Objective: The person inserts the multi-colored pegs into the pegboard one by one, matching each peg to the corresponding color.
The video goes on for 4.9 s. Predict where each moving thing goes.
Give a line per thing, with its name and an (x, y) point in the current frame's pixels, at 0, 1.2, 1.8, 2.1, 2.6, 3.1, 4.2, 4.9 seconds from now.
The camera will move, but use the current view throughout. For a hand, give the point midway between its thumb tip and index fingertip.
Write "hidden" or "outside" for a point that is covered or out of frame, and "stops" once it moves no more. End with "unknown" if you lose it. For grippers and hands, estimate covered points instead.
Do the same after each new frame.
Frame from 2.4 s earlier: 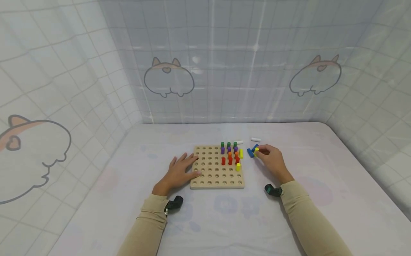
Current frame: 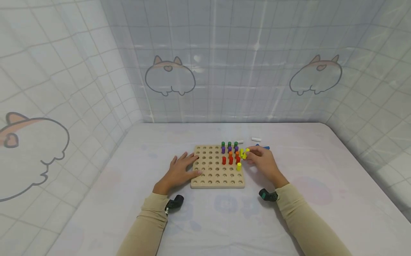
yellow peg: (246, 154) (240, 153) (237, 156) (235, 158) (234, 161) (233, 164) stops
right hand: (242, 152) (236, 152) (232, 155) (230, 158) (228, 161) (227, 164) (226, 166) (246, 148)

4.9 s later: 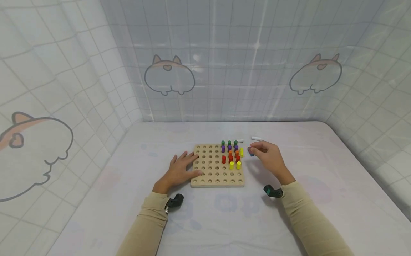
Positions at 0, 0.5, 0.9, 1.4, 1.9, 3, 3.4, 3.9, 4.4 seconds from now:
right hand: (245, 149) (250, 149) (261, 144) (262, 146) (259, 148) (261, 148) (261, 147) (259, 146) (256, 146)

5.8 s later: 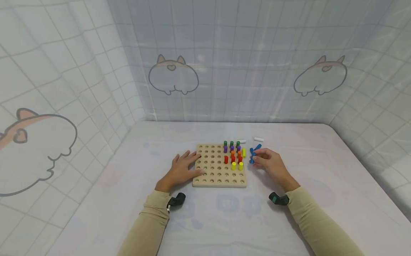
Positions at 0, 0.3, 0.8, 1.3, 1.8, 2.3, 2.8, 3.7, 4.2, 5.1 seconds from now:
blue peg: (252, 159) (250, 160) (247, 164) (243, 168) (242, 170) stops
right hand: (248, 156) (246, 158) (242, 163) (238, 169) (237, 171) (236, 172) (246, 160) (256, 145) (253, 144) (251, 145)

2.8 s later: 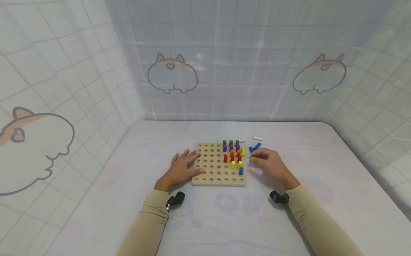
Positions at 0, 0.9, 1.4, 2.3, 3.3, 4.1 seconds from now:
right hand: (246, 159) (256, 144) (253, 143) (251, 144) (251, 145) (253, 142)

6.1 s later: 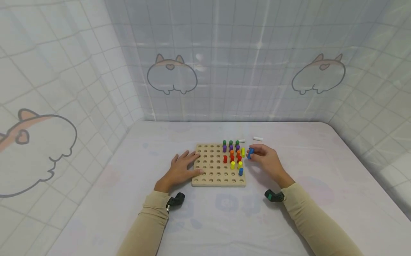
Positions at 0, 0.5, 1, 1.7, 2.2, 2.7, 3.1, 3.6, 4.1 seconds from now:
blue peg: (250, 153) (247, 155) (245, 157) (242, 161) (237, 165) (235, 168) (234, 170) stops
right hand: (245, 152) (243, 154) (240, 156) (236, 161) (231, 165) (229, 168) (228, 171) stops

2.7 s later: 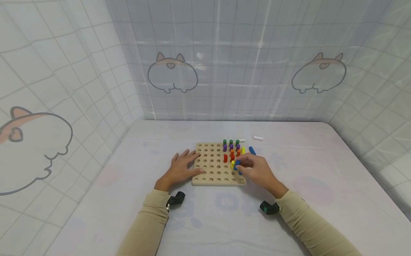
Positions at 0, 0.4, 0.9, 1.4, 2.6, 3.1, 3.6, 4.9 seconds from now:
right hand: (231, 166) (230, 169) (229, 170) (228, 171) (241, 160) (249, 154) (252, 148) (245, 151)

